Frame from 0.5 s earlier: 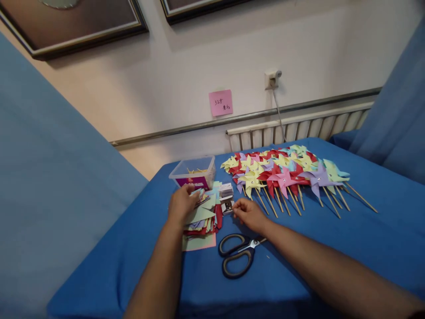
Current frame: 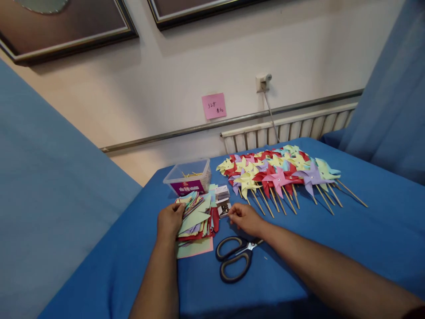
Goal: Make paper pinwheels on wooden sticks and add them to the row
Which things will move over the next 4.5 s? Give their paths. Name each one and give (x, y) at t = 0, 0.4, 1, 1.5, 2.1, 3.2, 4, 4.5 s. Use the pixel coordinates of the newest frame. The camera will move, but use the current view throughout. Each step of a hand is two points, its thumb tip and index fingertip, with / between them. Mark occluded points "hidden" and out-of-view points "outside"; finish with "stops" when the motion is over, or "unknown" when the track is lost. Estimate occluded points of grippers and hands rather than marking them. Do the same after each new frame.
yellow paper square with diagonal cuts: hidden (182, 205) (182, 205) (176, 186) (237, 191) (235, 197) (236, 194) (239, 195)
left hand: (184, 204)/(185, 206) (184, 205)/(184, 209) (184, 207)/(184, 210) (169, 190)/(164, 189) (223, 189)/(225, 194) (234, 195)/(231, 191) (229, 193)/(234, 190) (234, 195)/(237, 193)
right hand: (229, 217)/(230, 218) (230, 221)/(229, 221) (230, 223)/(229, 224) (226, 211)/(230, 216) (236, 195)/(233, 191) (254, 182)/(243, 187) (244, 189)/(248, 195) (247, 186)/(249, 191)

